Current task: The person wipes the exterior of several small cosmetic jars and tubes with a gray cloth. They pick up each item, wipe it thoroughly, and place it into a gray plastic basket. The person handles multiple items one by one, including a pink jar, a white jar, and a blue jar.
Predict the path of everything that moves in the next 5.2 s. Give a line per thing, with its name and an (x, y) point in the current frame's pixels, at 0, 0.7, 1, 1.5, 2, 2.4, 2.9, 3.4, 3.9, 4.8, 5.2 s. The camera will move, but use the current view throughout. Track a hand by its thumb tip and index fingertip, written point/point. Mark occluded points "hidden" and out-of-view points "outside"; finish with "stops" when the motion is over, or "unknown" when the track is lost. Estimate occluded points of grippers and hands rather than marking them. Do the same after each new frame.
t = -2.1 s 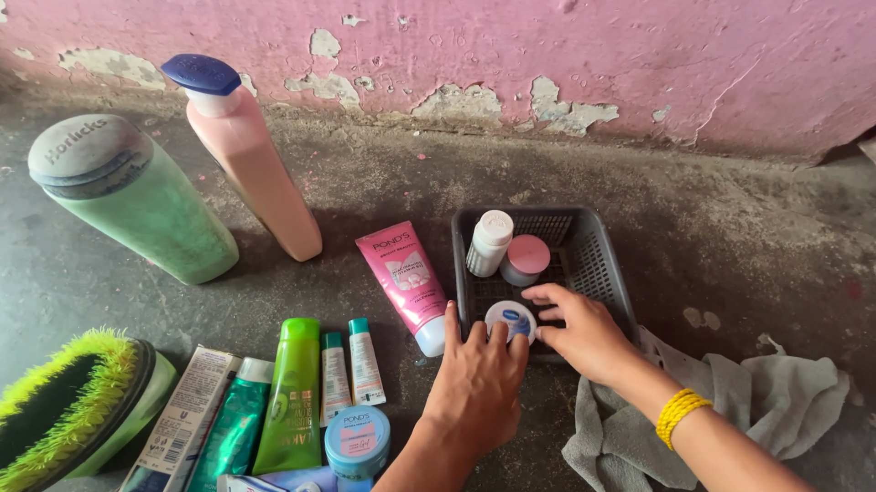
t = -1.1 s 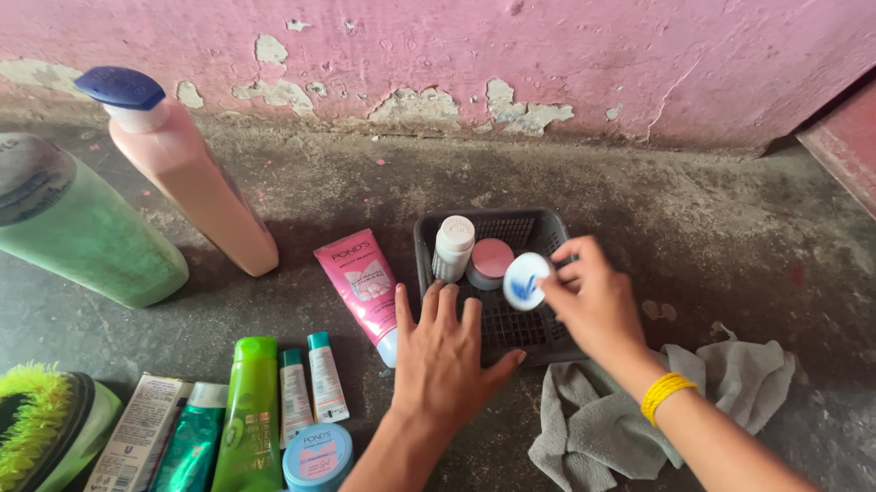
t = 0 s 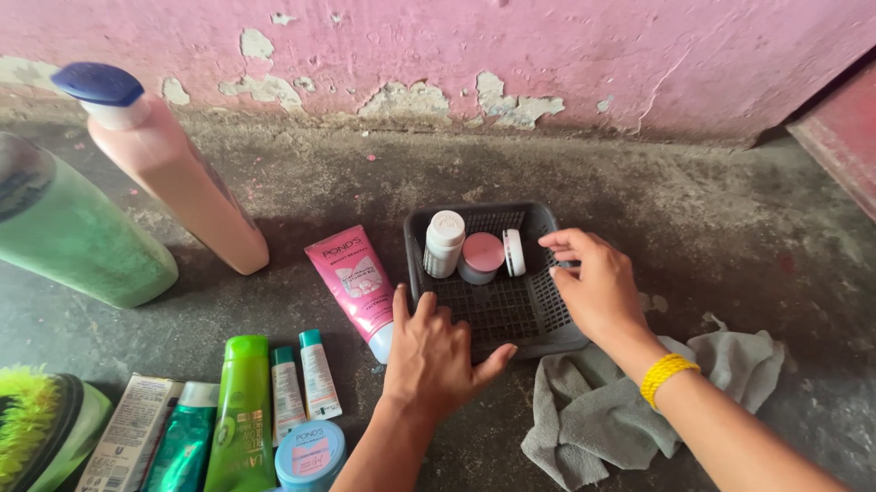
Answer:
blue cream jar: (313, 466) (313, 466) (313, 466) (305, 453) (388, 411) (508, 469) (505, 465) (518, 489) (531, 464) (537, 439) (533, 465)
blue jar lid: (309, 452) (309, 452) (309, 452) (302, 443) (398, 402) (520, 464) (512, 463) outside (548, 461) (526, 437) (523, 458)
gray cloth: (637, 403) (637, 403) (637, 403) (637, 403) (637, 403) (637, 403) (637, 403) (637, 403) (614, 456) outside outside
left hand: (515, 346)/(447, 350) (298, 366)/(287, 342) (282, 411)/(254, 406) (334, 464)/(287, 413) (409, 420)/(382, 357) outside/(495, 412) outside/(502, 421) outside/(510, 435) (517, 418)/(517, 425) (570, 468)/(506, 392) outside/(527, 397)
right hand: (558, 267)/(547, 241) (585, 322)/(576, 293) (460, 426)/(433, 402) (425, 468)/(393, 452) (600, 455)/(583, 422) (628, 488)/(623, 442) (694, 459)/(698, 430) (685, 463)/(680, 411) (605, 478)/(612, 441) (592, 462)/(600, 467) (587, 466)/(610, 470)

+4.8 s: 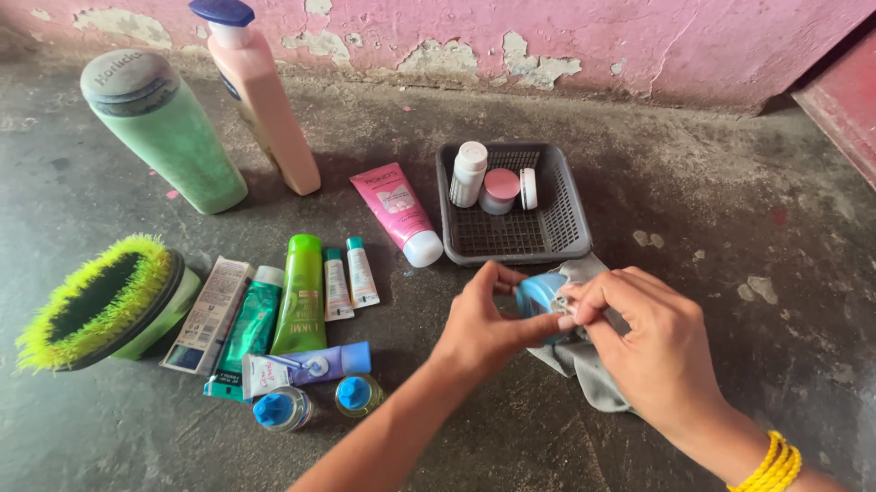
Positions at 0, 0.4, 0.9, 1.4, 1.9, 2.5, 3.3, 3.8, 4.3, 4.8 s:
blue cream jar: (542, 298) (538, 303) (535, 282) (528, 305) (490, 267) (438, 295) (465, 307) (472, 313) (483, 312) (492, 313)
blue jar lid: (534, 295) (531, 297) (513, 282) (513, 308) (473, 266) (410, 293) (444, 313) (453, 310) (464, 311) (483, 314)
gray cloth: (586, 348) (583, 355) (566, 357) (564, 366) (520, 411) (537, 358) (503, 398) (502, 398) (512, 394) (613, 308)
left hand: (567, 325)/(520, 285) (560, 344)/(536, 274) (550, 320)/(511, 254) (503, 266)/(513, 286) (450, 233)/(513, 260) (400, 271)/(453, 259) (441, 283)/(494, 283) (443, 293)/(485, 289) (451, 291)/(494, 287) (469, 291)/(491, 285)
right hand: (584, 313)/(589, 312) (578, 304)/(594, 302) (573, 295)/(580, 287) (535, 279)/(543, 259) (476, 342)/(456, 324) (528, 247)/(544, 222) (463, 335)/(467, 325) (479, 341)/(491, 321) (497, 332)/(510, 318) (787, 240)/(815, 226)

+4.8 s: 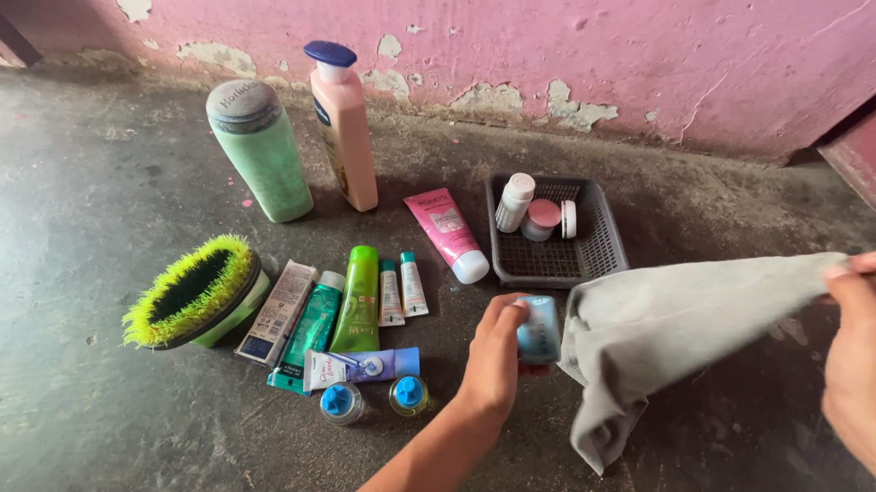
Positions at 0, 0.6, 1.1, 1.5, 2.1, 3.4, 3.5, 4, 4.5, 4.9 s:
blue cream jar: (538, 329) (544, 331) (559, 337) (567, 337) (575, 340) (580, 327) (578, 320) (553, 311) (554, 260) (515, 238)
blue jar lid: (528, 329) (540, 327) (557, 335) (564, 337) (573, 341) (589, 324) (592, 318) (568, 312) (568, 256) (527, 234)
gray cloth: (650, 335) (616, 354) stops
lime green tube: (359, 299) (359, 299) (365, 274) (356, 286) (351, 295) stops
left hand: (517, 307)/(535, 303) (444, 291)/(426, 298) (372, 329)/(350, 289) (356, 310)/(349, 284) (384, 351)/(398, 315) (559, 377)/(554, 292) (572, 363)/(564, 280) (575, 354)/(550, 276) (564, 274)/(545, 241) (502, 233)/(523, 237)
right hand: (826, 278)/(853, 267) (541, 306)/(533, 323) (556, 315)/(550, 330) (564, 316)/(557, 332) (573, 321)/(565, 332) (607, 291)/(570, 325) (608, 287)/(566, 327) (578, 302)/(559, 292) (583, 254)/(568, 270) (536, 228)/(537, 253)

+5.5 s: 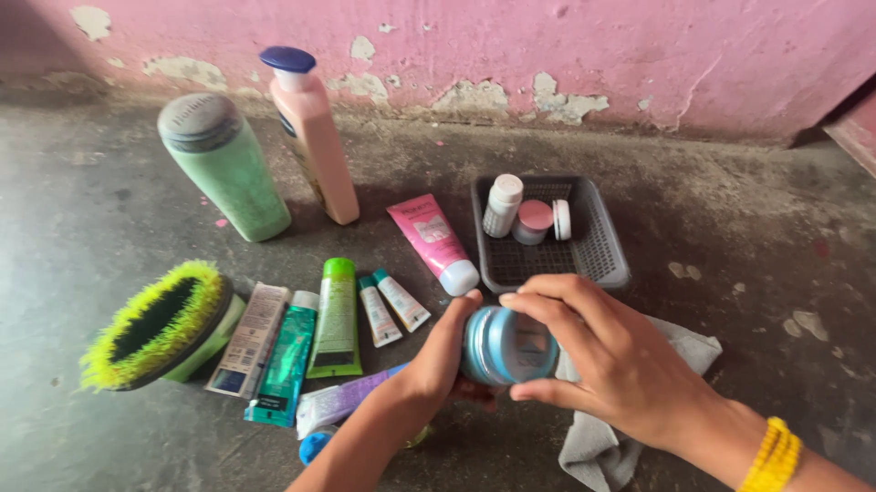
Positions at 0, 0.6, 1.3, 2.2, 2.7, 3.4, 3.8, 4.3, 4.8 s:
blue cream jar: (489, 344) (481, 343) (485, 322) (502, 349) (494, 349) (484, 357) stops
blue jar lid: (521, 344) (581, 328) (539, 389) (580, 363) (581, 371) (529, 344) (519, 346) (514, 358) (523, 359)
purple tube with blue cap: (349, 399) (349, 399) (349, 399) (349, 399) (349, 399) (349, 399) (355, 396) (349, 359) (322, 351)
small yellowish bottle with blue cap: (403, 417) (403, 417) (403, 417) (403, 417) (403, 417) (403, 417) (390, 399) (375, 378) (362, 358)
left hand: (470, 292)/(512, 344) (471, 286)/(505, 341) (452, 286)/(501, 308) (490, 375)/(495, 323) (496, 381)/(496, 364) (559, 408)/(520, 301) (436, 441)/(442, 412) (378, 411)/(398, 394) (359, 390)/(377, 347)
right hand: (519, 399)/(514, 298) (575, 359)/(579, 291) (545, 419)/(539, 317) (571, 387)/(568, 328) (571, 394)/(569, 338) (530, 351)/(531, 316) (513, 347)/(516, 318) (505, 352)/(513, 337) (516, 351)/(522, 335)

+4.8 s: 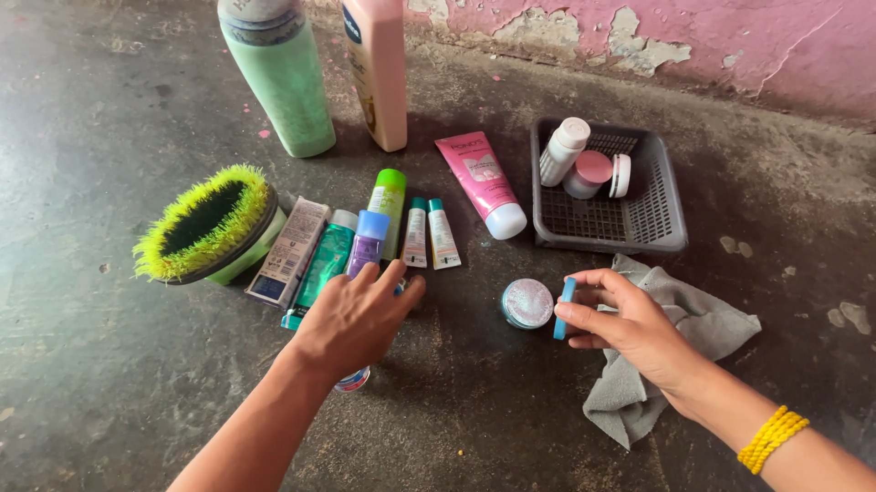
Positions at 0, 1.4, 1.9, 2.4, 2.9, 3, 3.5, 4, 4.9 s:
blue cream jar: (527, 303) (527, 303) (542, 294) (568, 311) (575, 325) (576, 325) (582, 317) (634, 292) (643, 283)
blue jar lid: (564, 309) hidden (465, 336) (522, 363) (532, 377) (529, 377) (545, 356) (563, 333) (535, 295)
left hand: (391, 317)/(413, 278) (532, 348)/(537, 289) (452, 287)/(467, 295) (560, 333)/(548, 321) (564, 336)/(558, 324) (570, 334)/(559, 317) (565, 300)/(553, 289) (616, 307)/(596, 265) (539, 265)/(518, 254)
right hand: (560, 299)/(564, 286) (515, 318)/(503, 309) (543, 332)/(542, 268) (560, 350)/(567, 277) (581, 319)/(566, 293) (589, 305)/(567, 293) (594, 279)/(590, 302) (623, 286)/(609, 256) (634, 275)/(616, 265)

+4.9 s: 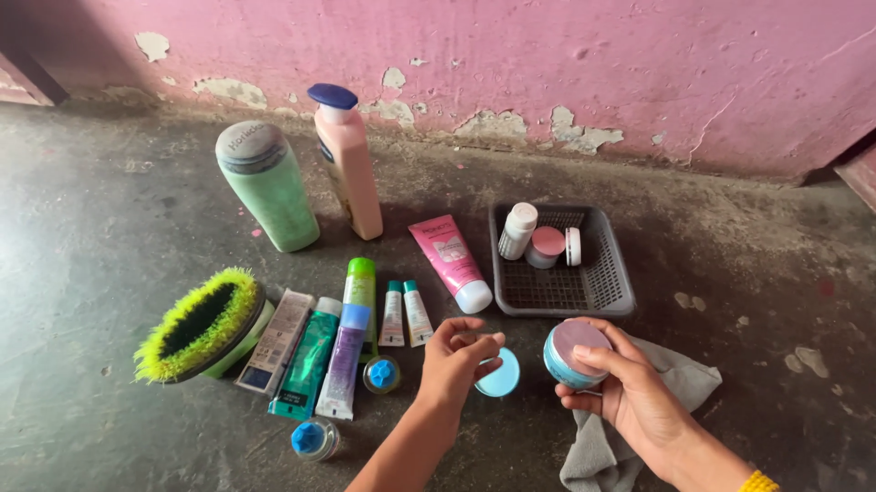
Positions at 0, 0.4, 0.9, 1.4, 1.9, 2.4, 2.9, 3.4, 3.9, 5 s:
blue cream jar: (578, 353) (609, 360) (625, 369) (637, 359) (578, 353) (579, 345) (602, 344) (619, 325) (632, 305) (593, 343)
blue jar lid: (497, 372) (497, 372) (506, 366) (542, 347) (519, 330) (565, 339) (581, 340) (597, 323) (606, 307) (574, 341)
left hand: (499, 336)/(481, 325) (480, 355)/(463, 328) (492, 384)/(509, 356) (543, 374)/(523, 333) (502, 308)/(533, 326) (573, 342)/(532, 306) (588, 350)/(582, 329) (633, 342)/(596, 294) (641, 296)/(620, 274) (606, 346)/(558, 328)
right hand: (578, 342)/(567, 331) (610, 354)/(596, 343) (616, 366)/(611, 354) (631, 365)/(625, 340) (557, 391)/(568, 317) (555, 386)/(568, 312) (582, 386)/(587, 311) (648, 309)/(599, 329) (667, 297)/(621, 307) (617, 312)/(581, 335)

